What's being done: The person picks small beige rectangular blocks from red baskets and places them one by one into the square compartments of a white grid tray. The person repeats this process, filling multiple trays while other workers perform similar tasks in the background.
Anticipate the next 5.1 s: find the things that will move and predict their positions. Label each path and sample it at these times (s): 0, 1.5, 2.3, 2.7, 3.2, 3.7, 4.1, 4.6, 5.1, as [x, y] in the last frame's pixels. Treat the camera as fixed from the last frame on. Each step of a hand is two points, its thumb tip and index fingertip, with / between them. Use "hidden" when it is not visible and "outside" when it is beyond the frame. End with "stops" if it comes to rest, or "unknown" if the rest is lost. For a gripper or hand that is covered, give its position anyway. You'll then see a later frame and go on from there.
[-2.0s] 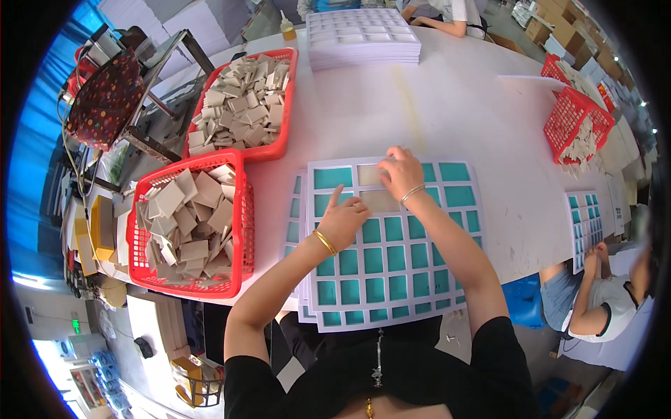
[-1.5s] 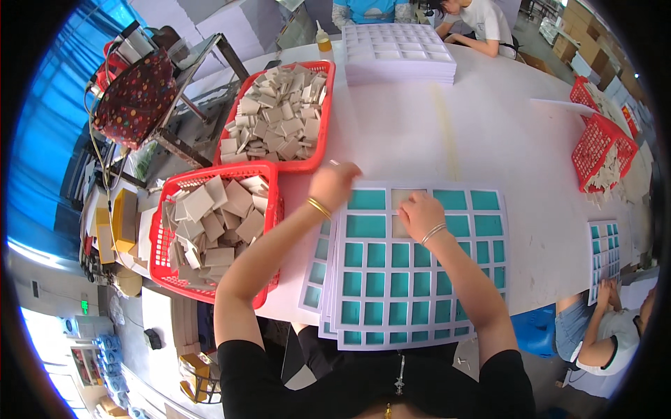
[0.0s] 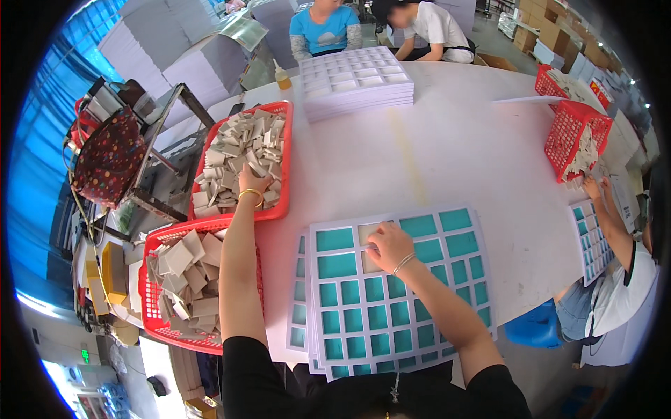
small beige block: hidden [356, 296] [373, 290] stops
small beige block: hidden hidden hidden hidden [341, 319] [343, 320] [401, 306] [398, 316] [522, 296]
left hand: [269, 177]/[252, 166] [365, 307]/[353, 279] [378, 323]/[367, 299] [383, 324]/[376, 298] [347, 311]/[343, 295] [350, 313]/[343, 296] [369, 321]/[378, 308] [366, 329]/[379, 321] [315, 326]/[305, 309]
right hand: [370, 248]/[373, 245] [367, 283]/[369, 276] [401, 272]/[403, 266] [393, 295]/[391, 286] [377, 323]/[377, 313] [377, 319]/[375, 313] [407, 294]/[404, 288] [406, 309]/[402, 308] [460, 289]/[458, 272]

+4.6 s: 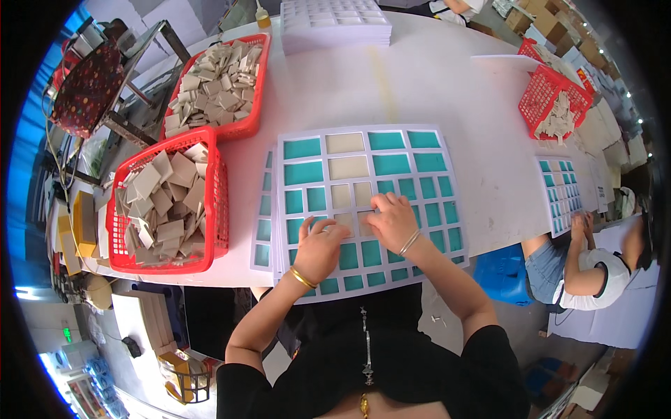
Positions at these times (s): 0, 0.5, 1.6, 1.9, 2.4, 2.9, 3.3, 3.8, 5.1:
white grid tray with teal compartments: [367, 209] [367, 209] [487, 189] [484, 191] [490, 191] [562, 194] stops
small beige block: [366, 224] [494, 217] [494, 217] [494, 217] [494, 217] [494, 217] hidden hidden hidden
large beige block: hidden hidden hidden hidden hidden [186, 161] [301, 179] [340, 164] [345, 162]
large beige block: hidden hidden hidden hidden hidden [201, 176] [338, 181] [435, 163] [344, 191]
left hand: [333, 243]/[346, 233] [280, 244]/[271, 225] [414, 234]/[409, 197] [347, 210]/[341, 179] [210, 204]/[196, 183] [194, 177]/[190, 168] [302, 189]/[296, 177] [332, 156]/[328, 151] [330, 188]/[337, 174]
right hand: [374, 224]/[370, 222] [429, 208]/[427, 188] [567, 225]/[569, 221] [546, 211]/[555, 206] [518, 194]/[531, 178] [393, 202]/[396, 175] [344, 197]/[347, 184] [435, 176]/[438, 165] [359, 197]/[348, 191]

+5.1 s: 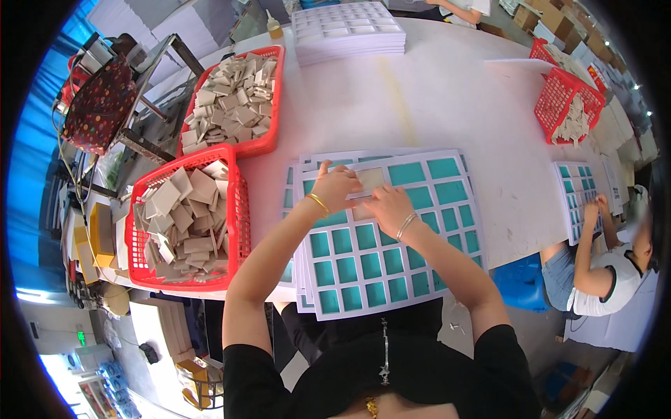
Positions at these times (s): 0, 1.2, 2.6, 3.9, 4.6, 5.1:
bunch of small beige blocks: hidden hidden [344, 220] [315, 235] [334, 240] [347, 238]
small beige block: hidden hidden [371, 221] [375, 232] [366, 237] [366, 237]
left hand: [352, 204]/[359, 190] [201, 160]/[187, 143] [348, 212]/[352, 212] [317, 230]/[323, 220] [337, 236]/[341, 227] [354, 237]/[348, 231]
right hand: [381, 213]/[370, 208] [376, 224]/[372, 216] [371, 218]/[374, 203] [377, 226]/[376, 220] [363, 240]/[362, 230] [388, 225]/[389, 221]

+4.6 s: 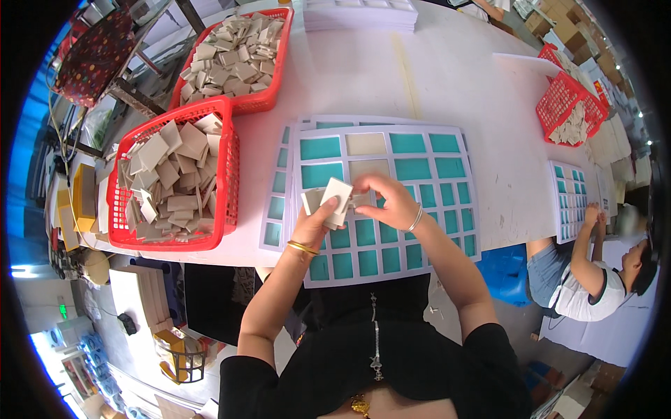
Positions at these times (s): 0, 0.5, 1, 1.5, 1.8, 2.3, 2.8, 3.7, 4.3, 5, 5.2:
white grid tray with teal compartments: [384, 202] [384, 202] [384, 202] [384, 202] [384, 202] [384, 202] [384, 202] [384, 202] [385, 203] [408, 197] [416, 200]
bunch of small beige blocks: [329, 202] [343, 202] [336, 201] [343, 207] [332, 213] [328, 216] [333, 211] [275, 223] [296, 262] [314, 264] [323, 262]
small beige block: hidden hidden hidden [360, 203] [373, 215] [360, 232] [369, 231] stops
small beige block: hidden hidden hidden hidden hidden hidden [390, 205] [384, 229] [390, 229] stops
left hand: [334, 197]/[337, 190] [351, 200]/[343, 195] [351, 206]/[330, 195] [358, 217]/[337, 203] [342, 213]/[329, 205] [341, 217]/[325, 206] [346, 215]/[332, 192] [283, 220]/[271, 202] [309, 265]/[301, 250] [330, 268]/[318, 248] [336, 267]/[328, 246]
right hand: [360, 204]/[360, 193] [385, 192]/[386, 188] [384, 198]/[384, 195] [374, 217]/[374, 201] [384, 211]/[383, 203] [365, 227]/[364, 219] [403, 209]/[403, 199] [400, 236]/[395, 230] [473, 227]/[479, 221] [476, 225]/[485, 216] [494, 225]/[494, 225]

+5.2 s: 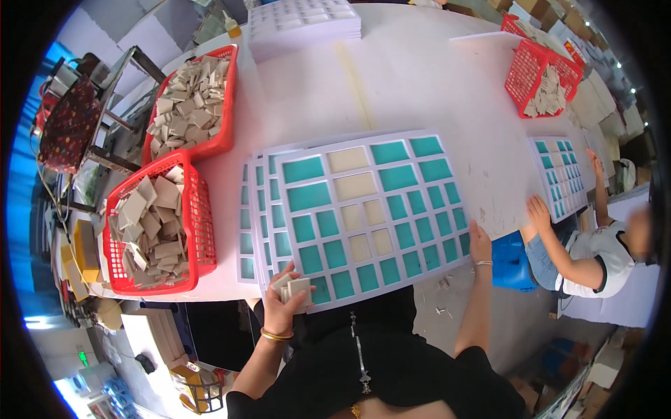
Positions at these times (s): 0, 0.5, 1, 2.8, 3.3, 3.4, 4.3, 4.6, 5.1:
white grid tray with teal compartments: [375, 215] [483, 176] [561, 177] stops
bunch of small beige blocks: [292, 289] [389, 239] [332, 240] [313, 243] hidden hidden hidden hidden hidden
small beige block: hidden hidden hidden hidden [316, 239] [322, 237] [334, 236] stops
left hand: [305, 293]/[297, 273] [400, 252]/[399, 226] [335, 234]/[336, 226] [309, 233]/[317, 227] [319, 231]/[315, 222] [325, 233]/[320, 225] [331, 250]/[332, 248] [328, 246]/[332, 242] [156, 174]/[139, 166]
right hand: [475, 221]/[478, 220] [575, 197]/[583, 194] [346, 250]/[341, 228] [349, 200]/[349, 188] [365, 219]/[365, 210] [362, 225]/[360, 217] [360, 237]/[362, 237] [361, 235]/[365, 236] [365, 237]/[368, 239]

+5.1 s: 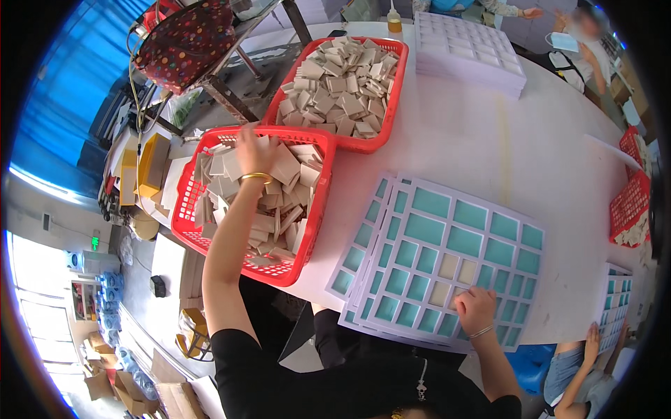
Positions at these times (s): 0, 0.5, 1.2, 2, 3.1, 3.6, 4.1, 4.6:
large beige block: hidden hidden hidden [441, 277] [467, 213] stops
large beige block: hidden hidden hidden [434, 289] [496, 251] [459, 238] stops
left hand: [277, 138]/[260, 121] [242, 170]/[231, 153] [249, 174]/[242, 167] [419, 279]/[432, 258] [452, 202]/[458, 201] [440, 206]/[456, 212] [457, 220]/[478, 217] [383, 254]/[384, 230]
right hand: [459, 301]/[461, 304] [460, 299]/[462, 303] [452, 290]/[453, 294] [439, 285]/[441, 279] [506, 257]/[507, 250] [472, 232]/[473, 227] [460, 254]/[459, 247] [521, 305]/[535, 295]

